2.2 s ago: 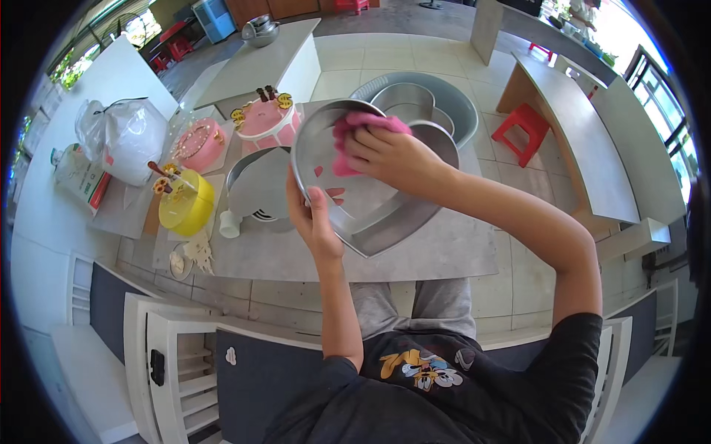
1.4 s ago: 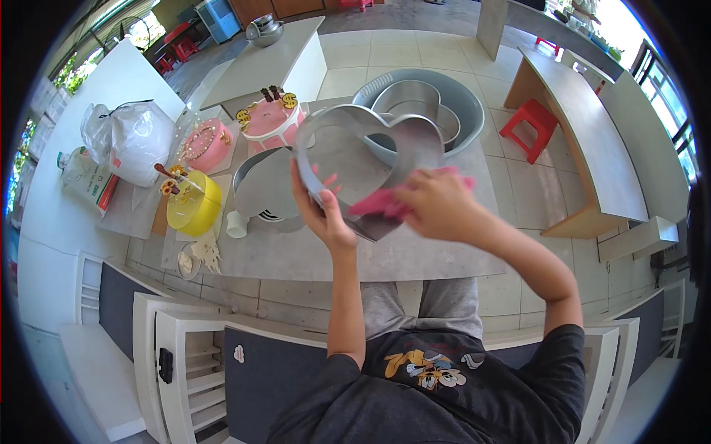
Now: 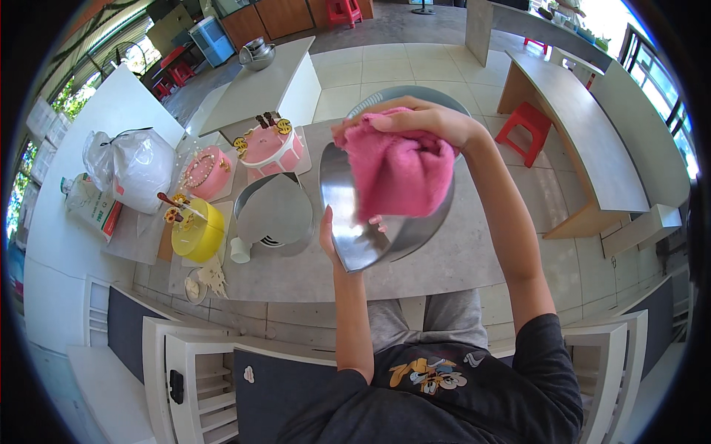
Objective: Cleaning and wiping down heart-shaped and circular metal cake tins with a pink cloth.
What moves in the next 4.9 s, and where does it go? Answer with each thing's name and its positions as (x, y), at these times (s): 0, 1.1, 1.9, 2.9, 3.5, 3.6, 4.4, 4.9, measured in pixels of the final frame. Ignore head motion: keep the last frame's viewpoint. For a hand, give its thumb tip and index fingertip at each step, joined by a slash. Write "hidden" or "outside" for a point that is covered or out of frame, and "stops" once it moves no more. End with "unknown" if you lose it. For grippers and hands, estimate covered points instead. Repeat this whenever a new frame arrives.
heart-shaped metal cake tin: (383, 200) (400, 251) (419, 199) (350, 186) (341, 194) (340, 192) (339, 197) (350, 178)
pink cloth: (400, 166) (382, 179) (425, 166) (335, 193) (339, 203) (339, 204) (339, 209) (336, 194)
left hand: (320, 209)/(350, 184) (325, 215)/(358, 195) (353, 215)/(376, 221) (322, 223)/(328, 206) (317, 219)/(316, 212) (316, 218)/(316, 212) (317, 220)/(320, 213) (346, 221)/(341, 215)
right hand: (374, 118)/(358, 125) (401, 169)/(383, 145) (463, 166)/(449, 155) (367, 212)/(326, 165) (569, 434)/(547, 395) outside (543, 310)/(498, 250) (355, 252)/(335, 204)

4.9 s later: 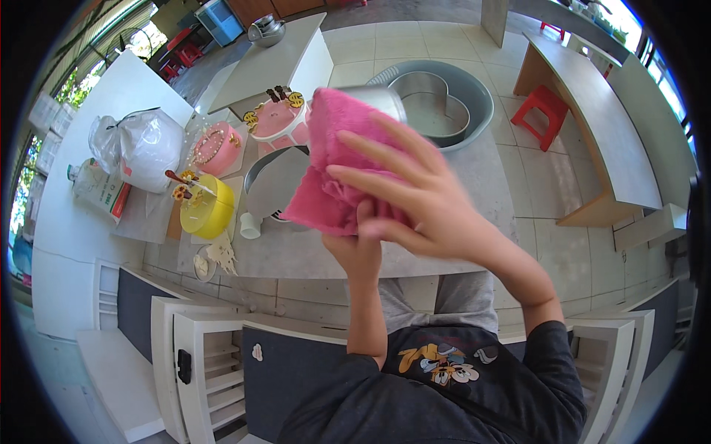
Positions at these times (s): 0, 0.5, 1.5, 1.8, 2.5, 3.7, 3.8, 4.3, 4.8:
heart-shaped metal cake tin: (361, 150) (345, 161) (345, 155) (383, 164) (397, 164) (354, 169) (339, 165) (346, 170) (319, 172)
pink cloth: (347, 166) (332, 156) (349, 123) (431, 85) (365, 188) (367, 92) (351, 127) (384, 102) (381, 101)
left hand: (357, 195)/(352, 188) (337, 198)/(341, 220) (339, 193)/(334, 219) (324, 211)/(327, 223) (298, 204)/(339, 187) (285, 231)/(323, 241) (284, 209)/(323, 216) (259, 211)/(299, 234) (242, 216)/(262, 192)
right hand: (367, 226)/(346, 175) (354, 187)/(322, 157) (349, 153)/(335, 113) (405, 111)/(373, 82) (350, 215)/(329, 182) (367, 89)/(360, 68) (346, 161)/(339, 115) (378, 98)/(359, 84) (370, 102)/(355, 90)

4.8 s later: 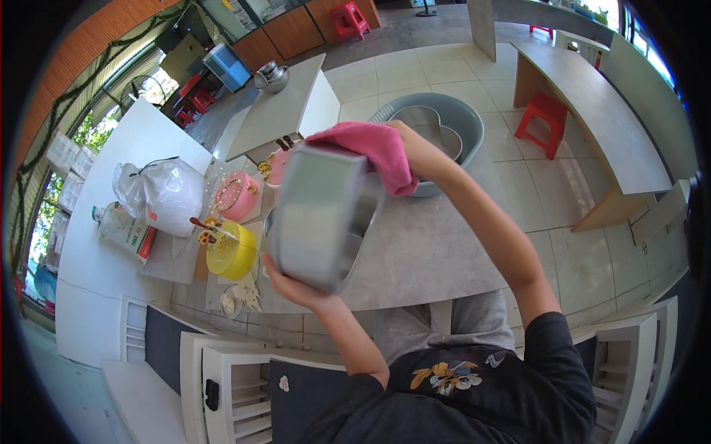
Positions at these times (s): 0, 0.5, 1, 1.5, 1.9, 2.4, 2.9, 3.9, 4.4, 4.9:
heart-shaped metal cake tin: (325, 216) (366, 236) (352, 189) (373, 195) (367, 213) (363, 207) (391, 223) (370, 218) (384, 201) (389, 198)
pink cloth: (372, 148) (356, 209) (382, 204) (352, 263) (400, 253) (391, 222) (422, 244) (402, 256) (402, 254) (398, 223)
left hand: (262, 257)/(279, 236) (289, 249)/(307, 238) (351, 223)/(346, 203) (298, 242)/(321, 226) (287, 231)/(307, 227) (282, 230)/(308, 221) (321, 212)/(341, 223) (296, 216)/(319, 222) (300, 206)/(329, 198) (335, 225)/(349, 233)
right hand: (362, 151)/(350, 140) (350, 209)/(317, 177) (367, 239)/(368, 215) (336, 264)/(357, 244) (397, 272)/(396, 238) (390, 250)/(398, 224) (426, 288)/(424, 255) (408, 248)/(392, 227) (390, 269)/(377, 240) (379, 213)/(376, 201)

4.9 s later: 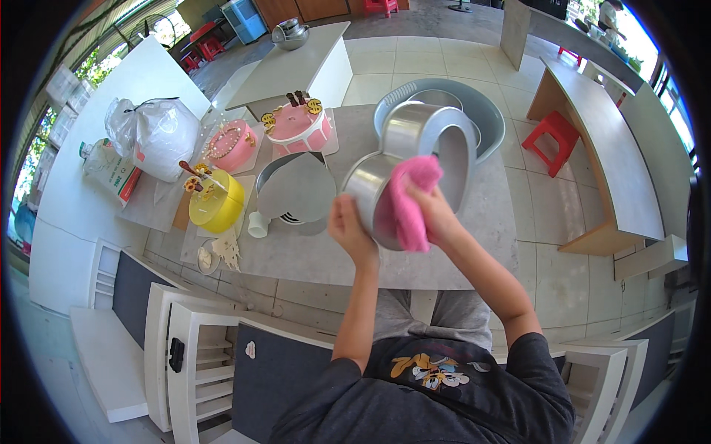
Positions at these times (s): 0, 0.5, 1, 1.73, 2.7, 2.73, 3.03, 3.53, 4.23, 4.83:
heart-shaped metal cake tin: (409, 172) (408, 172) (395, 185) (416, 187) (403, 175) (404, 171) (401, 164) (410, 182) (389, 207) (384, 210)
pink cloth: (413, 200) (400, 222) (408, 240) (386, 252) (398, 235) (396, 238) (391, 230) (412, 255) (438, 234) (398, 131)
left hand: (346, 189)/(358, 200) (335, 170)/(355, 187) (310, 161)/(332, 172) (346, 167)/(354, 189) (336, 168)/(358, 168) (333, 167)/(353, 166) (333, 162)/(353, 160) (344, 160)/(364, 158) (317, 191)/(337, 193) (349, 175)/(365, 179)
right hand: (397, 185)/(393, 173) (391, 206)/(384, 202) (404, 262)/(389, 238) (377, 270)/(367, 247) (373, 238)/(372, 212) (373, 243)/(372, 218) (372, 224)/(371, 204) (403, 269)/(401, 247) (433, 251)/(424, 245) (350, 198)/(344, 178)

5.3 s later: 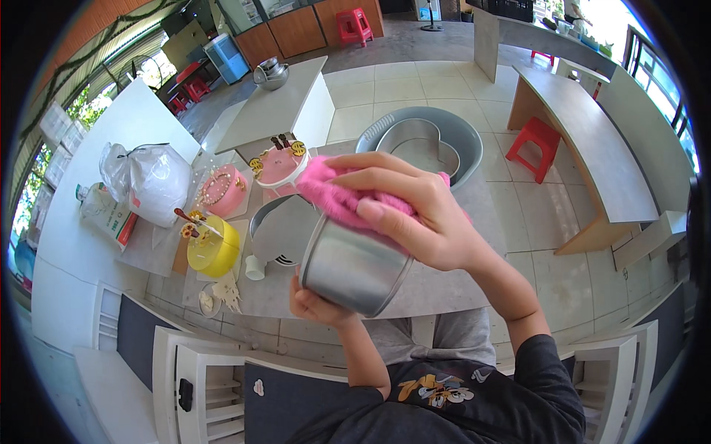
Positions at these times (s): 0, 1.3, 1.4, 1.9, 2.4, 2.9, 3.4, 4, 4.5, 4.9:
heart-shaped metal cake tin: (361, 250) (358, 218) (357, 199) (369, 239) (371, 237) (348, 243) (401, 220) (389, 203) (372, 195) (399, 207)
pink cloth: (355, 200) (420, 193) (418, 201) (344, 171) (361, 189) (403, 244) (448, 240) (492, 168) (363, 216) (424, 149)
left hand: (288, 291)/(317, 270) (327, 254)/(333, 257) (323, 240)/(339, 232) (346, 248)/(355, 244) (358, 260)/(362, 271) (295, 250)/(318, 234) (333, 254)/(332, 221) (360, 247)/(342, 212) (351, 271)/(326, 224) (364, 245)/(349, 210)
right hand: (372, 201)/(350, 177) (412, 216)/(416, 199) (389, 247)/(394, 228) (323, 219)/(310, 199) (347, 174)/(340, 165) (404, 258)/(400, 242) (476, 193)/(460, 178) (517, 189)/(492, 160) (356, 231)/(349, 216) (408, 185)/(396, 174)

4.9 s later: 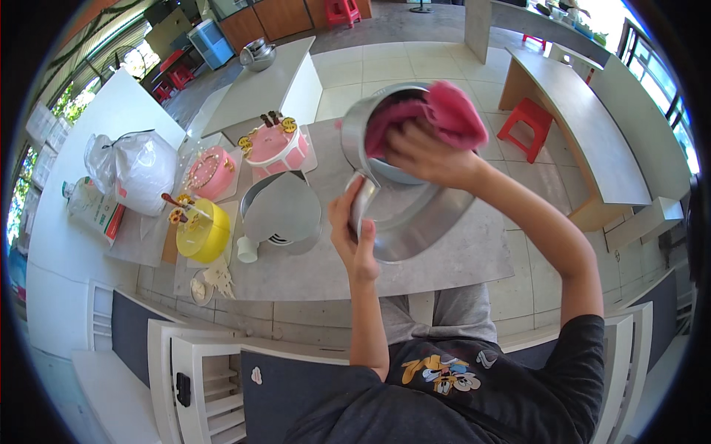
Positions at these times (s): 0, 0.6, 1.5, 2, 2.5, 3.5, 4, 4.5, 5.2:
heart-shaped metal cake tin: (405, 178) (392, 169) (368, 168) (423, 190) (408, 193) (386, 175) (399, 190) (394, 172) (427, 151)
pink cloth: (428, 120) (384, 182) (385, 230) (440, 116) (414, 239) (408, 171) (408, 213) (397, 230) (482, 215)
left hand: (370, 217)/(351, 182) (347, 220)/(346, 194) (331, 238)/(320, 194) (351, 221)/(360, 196) (354, 217)/(353, 195) (356, 220)/(344, 191) (355, 220)/(346, 192) (364, 212)/(343, 185) (391, 138)/(388, 91)
right hand: (411, 157)/(399, 146) (388, 135)/(388, 114) (362, 257)/(348, 244) (387, 164)/(379, 163) (409, 258)/(398, 237) (431, 201)/(429, 192) (419, 217)/(417, 201) (400, 251)/(390, 244) (462, 118)/(450, 104)

